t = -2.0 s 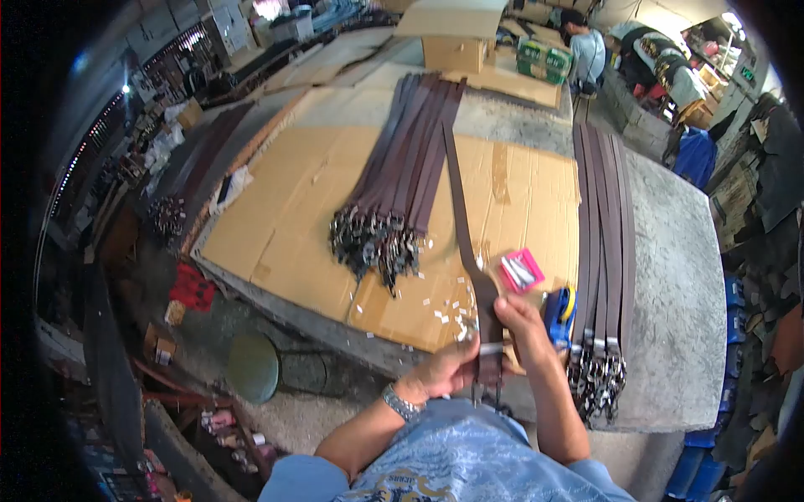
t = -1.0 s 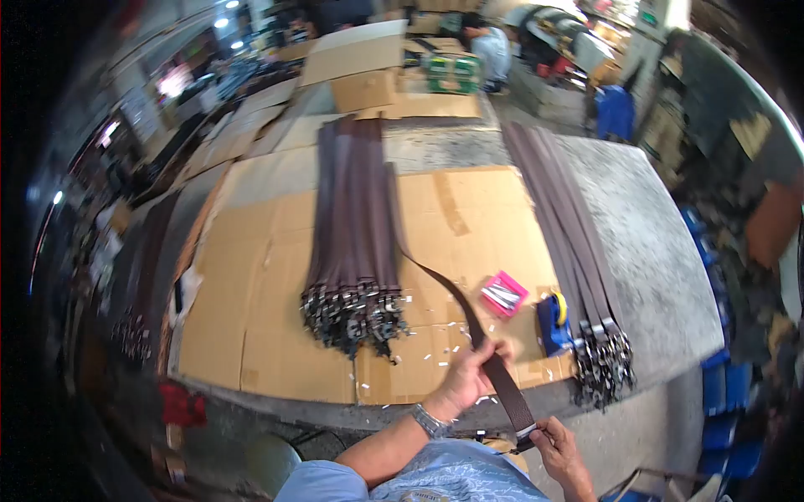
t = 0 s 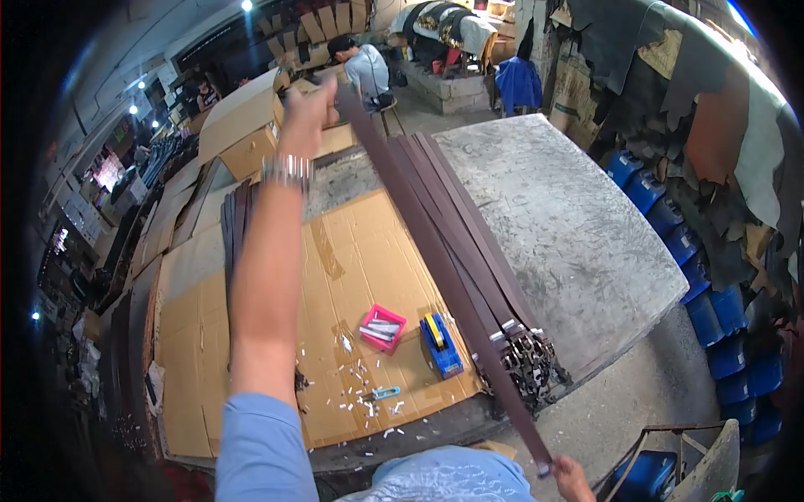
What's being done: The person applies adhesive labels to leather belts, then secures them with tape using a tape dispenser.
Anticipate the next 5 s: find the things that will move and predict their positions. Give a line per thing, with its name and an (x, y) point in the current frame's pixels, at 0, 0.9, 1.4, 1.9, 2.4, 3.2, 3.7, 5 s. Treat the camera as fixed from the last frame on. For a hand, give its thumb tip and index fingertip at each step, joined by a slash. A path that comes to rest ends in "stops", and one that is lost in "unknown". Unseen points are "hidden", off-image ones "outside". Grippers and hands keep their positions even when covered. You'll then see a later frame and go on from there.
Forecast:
dark brown leather belt: (450, 286) (467, 243) stops
right hand: (547, 469)/(547, 464) (531, 325)/(531, 320) (529, 336)/(530, 329) unknown

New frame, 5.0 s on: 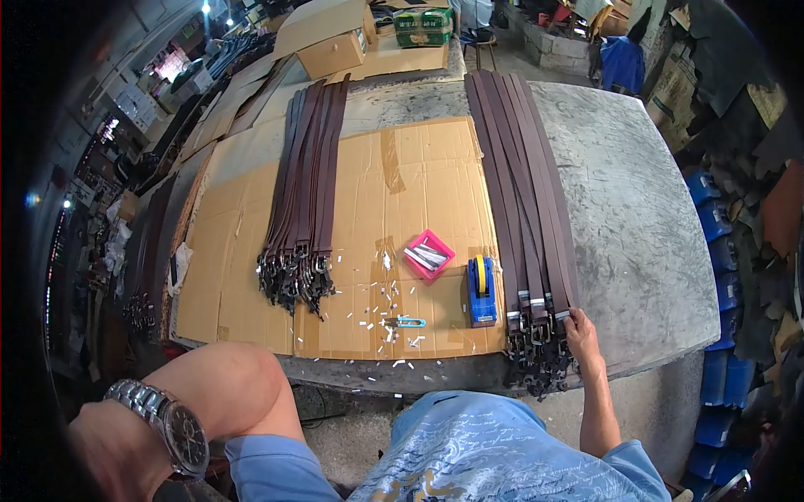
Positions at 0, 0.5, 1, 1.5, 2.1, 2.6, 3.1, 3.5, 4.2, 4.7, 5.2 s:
dark brown leather belt: (536, 201) (536, 198) (544, 197) (547, 210) (540, 193) (526, 185) (526, 185) (526, 185) hidden hidden hidden
dark brown leather belt: hidden hidden hidden hidden (168, 248) (303, 173) (313, 176) (314, 199) (320, 204) (309, 223) (298, 232)
right hand: (568, 317)/(570, 309) (569, 311)/(570, 300) (574, 301)/(573, 295) (582, 311)/(583, 305) (554, 330)/(554, 316) (429, 369)/(429, 363) (390, 377)/(393, 373) (398, 318)/(398, 312) (418, 251)/(417, 248) (429, 246)/(428, 231) (404, 259)/(403, 251)

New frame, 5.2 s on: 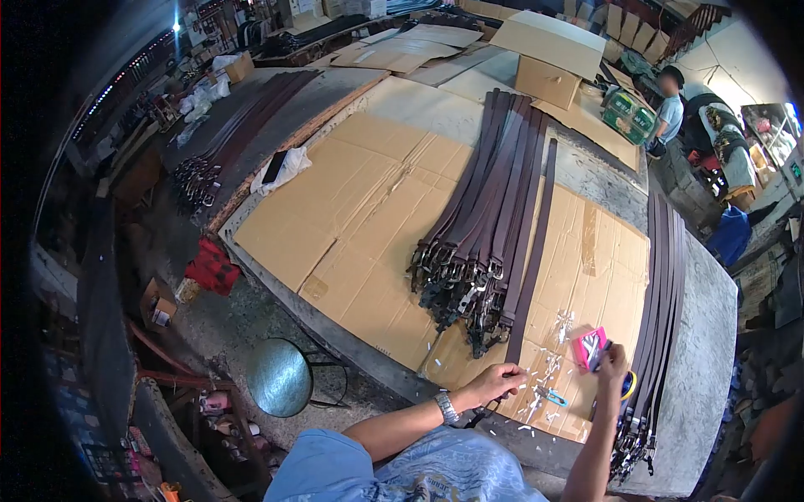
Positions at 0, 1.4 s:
dark brown leather belt: (533, 270) (544, 294)
adhesive label strip: (599, 355) (551, 382)
right hand: (603, 353)/(604, 346) (561, 390)/(565, 380)

